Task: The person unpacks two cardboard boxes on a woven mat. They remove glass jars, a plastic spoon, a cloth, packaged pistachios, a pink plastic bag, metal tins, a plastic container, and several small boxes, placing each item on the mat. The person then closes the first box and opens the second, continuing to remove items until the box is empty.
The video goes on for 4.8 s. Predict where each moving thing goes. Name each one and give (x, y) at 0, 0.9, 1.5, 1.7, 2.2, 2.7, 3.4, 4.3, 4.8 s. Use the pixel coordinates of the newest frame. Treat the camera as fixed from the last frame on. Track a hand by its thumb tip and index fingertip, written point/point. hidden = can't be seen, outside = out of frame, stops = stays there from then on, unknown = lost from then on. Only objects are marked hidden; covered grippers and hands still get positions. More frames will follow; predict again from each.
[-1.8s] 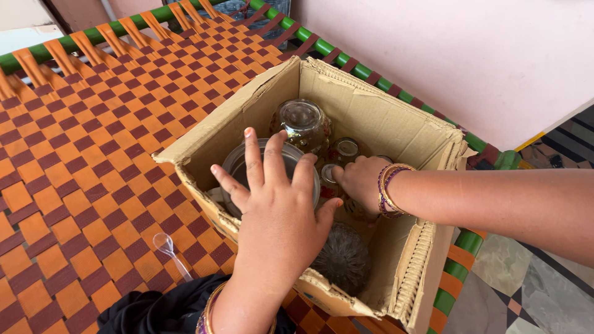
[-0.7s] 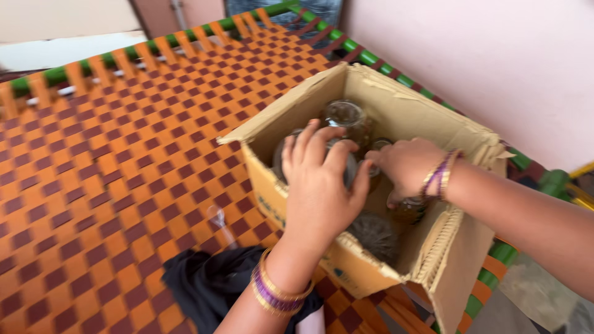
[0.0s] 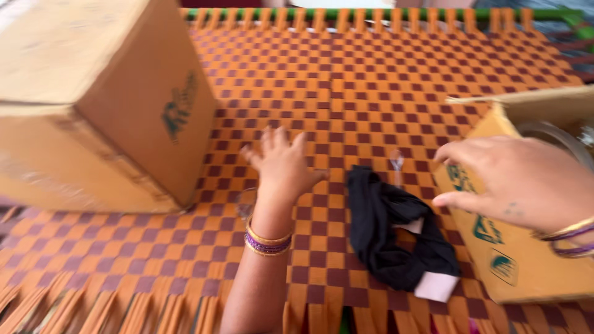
clear drinking glass: (247, 204) (389, 178) outside (567, 163) (552, 164) (548, 164) (538, 171) (524, 172) (524, 172)
clear plastic spoon: (397, 167) (397, 167) (397, 167) (397, 167) (392, 157) (399, 161) (548, 96) hidden hidden
left hand: (326, 177)/(302, 136) (398, 175)/(367, 124) (567, 118)/(535, 82) (539, 141)/(524, 114) (403, 178)/(388, 165) (398, 170)/(388, 169) (527, 106)/(516, 103) (528, 114)/(519, 113) (469, 106)/(453, 116)
right hand: (442, 201)/(455, 161) (385, 221)/(400, 145) (583, 142)/outside (550, 165)/(579, 131) (536, 176)/(561, 147) (533, 183)/(558, 152) (523, 186)/(553, 150) (534, 185)/(587, 133) (557, 154)/(589, 129)

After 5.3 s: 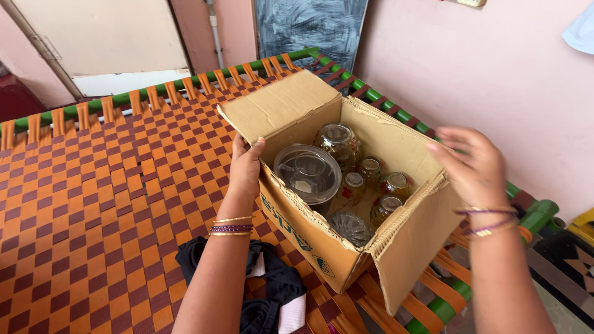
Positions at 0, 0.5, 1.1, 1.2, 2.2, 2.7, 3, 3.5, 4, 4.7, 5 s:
small cardboard box: (348, 186) (344, 188) (341, 188) (342, 187) (350, 182) (322, 173) (267, 153) (140, 138) (33, 128) (25, 140) (25, 140)
left hand: (262, 141)/(244, 129) (243, 129)/(268, 139) (305, 170)/(287, 155) (319, 189)/(290, 160) (382, 252)/(344, 204) (350, 242)/(319, 203) (294, 210)/(262, 182) (177, 181)/(144, 157) (51, 163)/(4, 146) (72, 206)/(35, 189) outside
right hand: (433, 150)/(443, 136) (518, 201)/(473, 195) (385, 170)/(394, 154) (424, 147)/(455, 143) (433, 182)/(423, 162) (407, 166)/(402, 151) (346, 134)/(348, 125) (226, 110)/(236, 97) (112, 133)/(127, 89) (136, 242)/(119, 213) (113, 308)/(84, 285)

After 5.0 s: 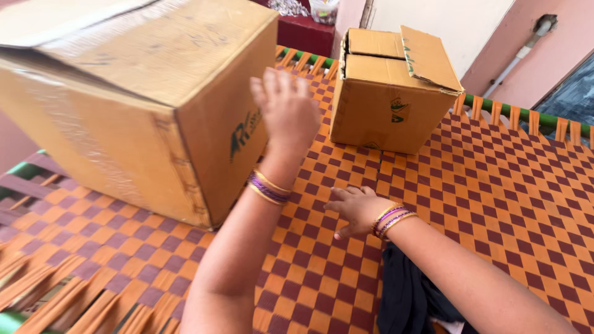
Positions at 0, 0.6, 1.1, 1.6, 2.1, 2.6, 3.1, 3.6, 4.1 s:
large cardboard box: (153, 102) (135, 100) (138, 100) (140, 101) (155, 126) (186, 151) (199, 164) (224, 161) (223, 153)
left hand: (308, 102)/(296, 83) (193, 89)/(145, 82) (184, 74)/(193, 87) (190, 76)/(196, 97) (195, 128)/(196, 156) (306, 178)/(296, 198) (339, 227)/(326, 211) (179, 108)/(128, 57) (84, 57)/(34, 63)
right hand: (337, 241)/(325, 207) (286, 235)/(277, 194) (258, 217)/(254, 181) (282, 208)/(286, 175) (321, 214)/(324, 183) (402, 189)/(410, 161) (357, 247)/(378, 231) (349, 223)/(360, 196) (309, 134)/(341, 97)

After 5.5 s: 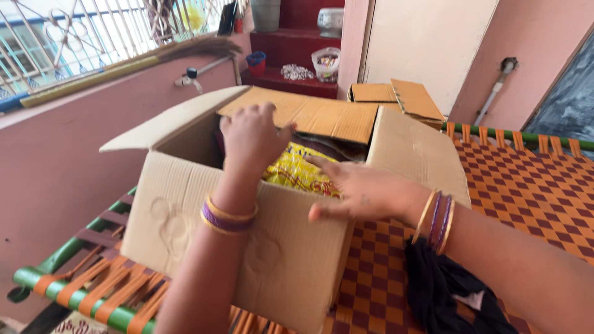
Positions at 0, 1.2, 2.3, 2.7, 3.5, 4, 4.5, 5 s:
large cardboard box: (269, 190) (263, 169) (270, 172) (268, 175) (265, 170) (300, 166) (313, 177) (312, 181)
yellow printed bag: (299, 170) (299, 170) (310, 154) (296, 123) (327, 52) (545, 100) outside (552, 225)
left hand: (294, 125)/(270, 111) (288, 147)/(273, 115) (268, 144)/(257, 127) (268, 142)/(257, 127) (263, 134)/(251, 129) (381, 196)/(345, 156) (387, 219)/(383, 179) (370, 201)/(371, 177)
right hand: (314, 216)/(313, 155) (360, 133)/(372, 90) (298, 203)/(267, 142) (295, 133)/(270, 116) (375, 62)/(384, 17) outside outside (560, 249)/(584, 270)

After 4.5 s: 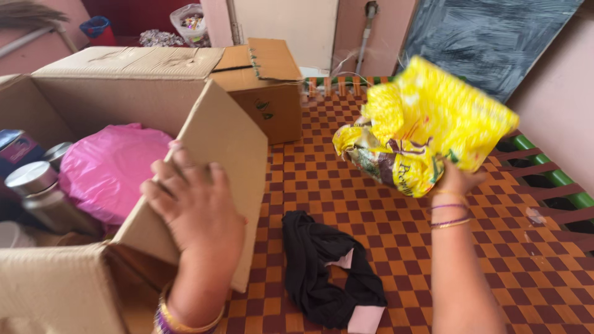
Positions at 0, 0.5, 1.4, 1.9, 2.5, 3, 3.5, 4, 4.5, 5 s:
large cardboard box: (107, 190) (108, 195) (66, 227) (86, 217) (76, 212) (76, 200) (80, 202) (84, 205) (83, 203) (74, 203)
yellow printed bag: (427, 130) (393, 156) (349, 159) stops
pink plastic bag: (116, 172) (116, 172) (116, 172) (116, 172) (150, 179) (151, 179) (146, 176) (147, 174) (147, 170) (146, 165)
left hand: (224, 207)/(207, 166) (200, 194)/(196, 167) (259, 240)/(223, 204) (106, 282)/(64, 250) (126, 153)/(103, 148) (141, 155)/(99, 140) (123, 150)/(86, 139) (132, 142)/(94, 135) (151, 150)/(153, 157) (156, 138)/(163, 149)
right hand: (439, 154)/(471, 159) (400, 174)/(418, 185) (174, 160)/(174, 158) (162, 176)/(178, 177) (170, 185)/(171, 187) (160, 192)/(162, 196) (159, 193)/(163, 196) (163, 192)/(166, 196) stops

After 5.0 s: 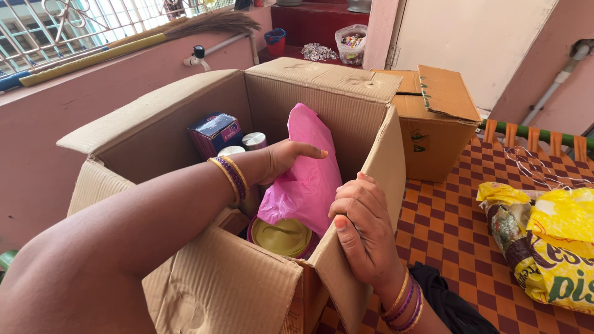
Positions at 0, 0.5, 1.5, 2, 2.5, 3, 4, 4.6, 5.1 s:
large cardboard box: (255, 190) (254, 192) (256, 197) (259, 184) (288, 193) (300, 184) (294, 182) (286, 192) (293, 195)
pink plastic bag: (304, 172) (305, 173) (324, 184) (340, 188) (372, 200) (382, 198) (399, 195) (396, 209) (423, 183)
left hand: (324, 152)/(321, 161) (326, 159)/(320, 166) (343, 178)/(342, 182) (355, 193)/(359, 199) (393, 219)/(389, 158) (410, 218)/(400, 161) (400, 263)/(407, 236) (324, 244)/(295, 231) (371, 276)/(356, 277)
right hand: (339, 219)/(333, 218) (339, 221)/(335, 220) (354, 259)/(347, 250) (368, 295)/(363, 278) (387, 323)/(390, 310) (428, 189)/(436, 159) (418, 228)/(385, 185) (373, 233)/(385, 213) (388, 189)/(404, 164)

